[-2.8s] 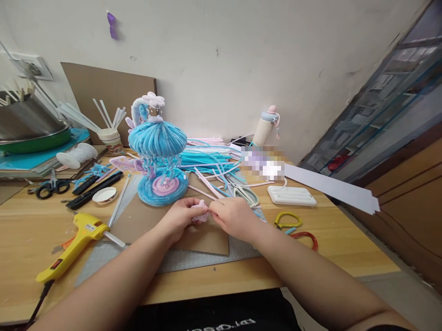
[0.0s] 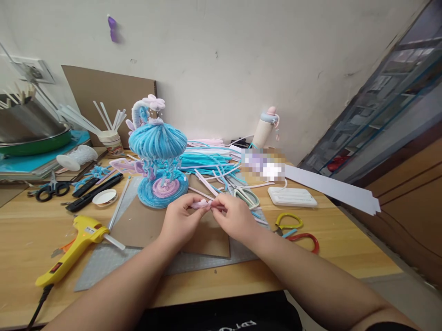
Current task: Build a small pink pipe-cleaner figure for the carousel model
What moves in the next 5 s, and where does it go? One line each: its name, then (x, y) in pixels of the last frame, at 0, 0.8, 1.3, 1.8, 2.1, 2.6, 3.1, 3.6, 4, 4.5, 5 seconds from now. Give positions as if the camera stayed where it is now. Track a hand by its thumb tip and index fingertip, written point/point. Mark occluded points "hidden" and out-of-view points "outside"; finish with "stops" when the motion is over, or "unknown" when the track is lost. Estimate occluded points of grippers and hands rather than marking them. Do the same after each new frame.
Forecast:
small pink pipe-cleaner figure: (202, 204) (207, 220) (205, 207) (204, 206) (205, 204) (203, 204) (209, 208) (208, 208) (210, 209) (211, 209) (205, 205)
left hand: (210, 207)/(209, 205) (212, 226)/(211, 217) (205, 208)/(202, 202) (211, 209)/(206, 204) (209, 205)/(209, 200) (205, 201)/(205, 199) (209, 204)/(210, 203) (207, 204)/(208, 203) (212, 207)/(209, 207) (211, 205)/(208, 205) (209, 204)/(207, 203)
right hand: (212, 207)/(212, 209) (210, 221)/(218, 227) (212, 210)/(212, 210) (210, 205)/(211, 209) (215, 200)/(215, 203) (212, 203)/(213, 204) (213, 200)/(214, 206) (213, 197)/(203, 203) (212, 200)/(208, 204) (212, 201)/(210, 203) (215, 201)/(211, 203)

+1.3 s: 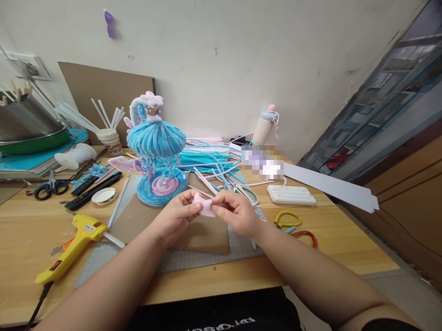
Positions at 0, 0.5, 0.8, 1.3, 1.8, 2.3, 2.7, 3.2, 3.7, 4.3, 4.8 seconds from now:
right hand: (210, 209)/(210, 209) (209, 204)/(210, 207) (214, 199)/(214, 201) (211, 201)/(212, 203) (212, 199)/(213, 204) (212, 195)/(202, 202) (210, 198)/(207, 202) stops

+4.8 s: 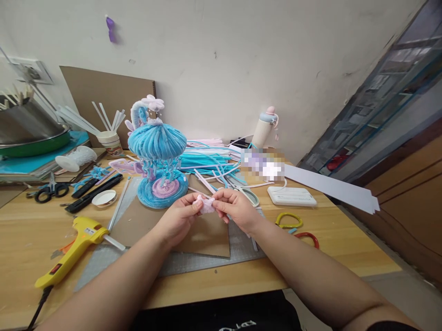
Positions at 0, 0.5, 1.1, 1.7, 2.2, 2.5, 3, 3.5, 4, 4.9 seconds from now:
small pink pipe-cleaner figure: (206, 205) (205, 205) (206, 212) (207, 221) (206, 220) (205, 217) (202, 220) (203, 204) (204, 207) (205, 213)
left hand: (205, 202)/(206, 202) (203, 198)/(204, 203) (205, 200)/(213, 205) (213, 214)/(217, 218) (213, 214)/(216, 216) (211, 209)/(212, 210) (213, 210)/(209, 217) (208, 204)/(209, 202) (210, 213)/(207, 208) (209, 209)/(211, 213)
right hand: (212, 203)/(211, 203) (211, 203)/(210, 204) (211, 209)/(213, 210) (216, 224)/(216, 223) (214, 218)/(213, 206) (213, 215)/(217, 203) (215, 218)/(214, 219) (214, 196)/(213, 210) (210, 209)/(214, 215) (213, 214)/(213, 218)

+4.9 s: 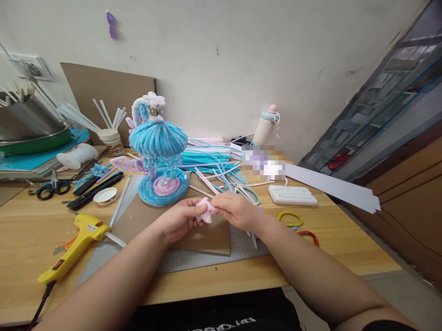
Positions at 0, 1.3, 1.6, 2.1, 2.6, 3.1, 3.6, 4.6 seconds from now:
small pink pipe-cleaner figure: (205, 211) (218, 220) (220, 219) (214, 212) (220, 214) (220, 213) (214, 212) (198, 208)
scissors with cream and pale green handles: (244, 193) (242, 194) (265, 198) (252, 236) (245, 241) (242, 240) (239, 232) (243, 184)
left hand: (209, 206)/(211, 211) (220, 229)/(217, 226) (215, 225)/(224, 229) (218, 221)/(215, 219) (220, 224)/(218, 209) (221, 223)/(217, 209) (219, 220)/(213, 210) (199, 200)/(202, 198)
right hand: (213, 212)/(213, 215) (246, 200)/(249, 200) (261, 203)/(265, 203) (244, 274)/(247, 238) (233, 274)/(245, 237) (231, 251)/(245, 238) (233, 238)/(246, 236) (219, 190)/(226, 193)

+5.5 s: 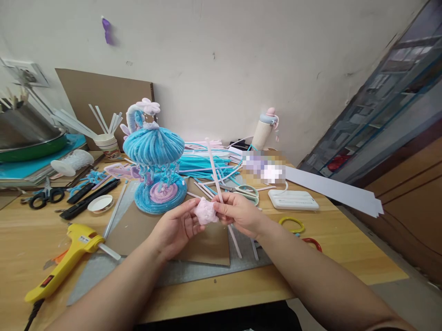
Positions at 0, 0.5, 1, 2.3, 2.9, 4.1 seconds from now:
long straight pink pipe cleaner: (222, 201) (218, 205) (217, 203) (219, 209) stops
left hand: (198, 203)/(202, 202) (202, 203)/(200, 215) (206, 208)/(203, 220) (205, 211)/(205, 211) (201, 207)/(195, 197) (197, 209)/(200, 205)
right hand: (212, 206)/(214, 209) (210, 207)/(210, 211) (207, 214)/(209, 215) (211, 209)/(211, 209) (207, 211)/(207, 206) (207, 210)/(202, 206)

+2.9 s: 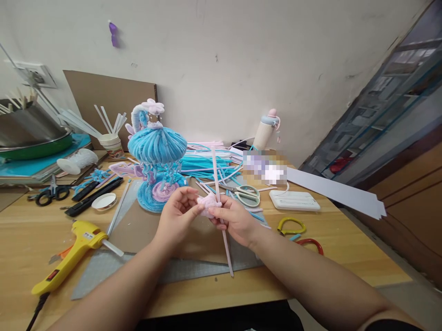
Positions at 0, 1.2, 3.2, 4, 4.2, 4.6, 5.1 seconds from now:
small pink pipe-cleaner figure: (209, 205) (207, 203) (217, 199) (214, 202) (214, 202) (211, 205) (206, 207)
long straight pink pipe cleaner: (220, 210) (221, 209) (225, 217) (226, 210) (226, 207) (224, 215) (221, 227)
left hand: (203, 206)/(197, 196) (199, 208)/(202, 204) unknown
right hand: (209, 209)/(209, 205) (209, 209)/(204, 205) (223, 198)/(222, 198) (220, 196)/(220, 202) (224, 195)/(222, 204) (217, 196)/(214, 204) (212, 199)/(206, 211)

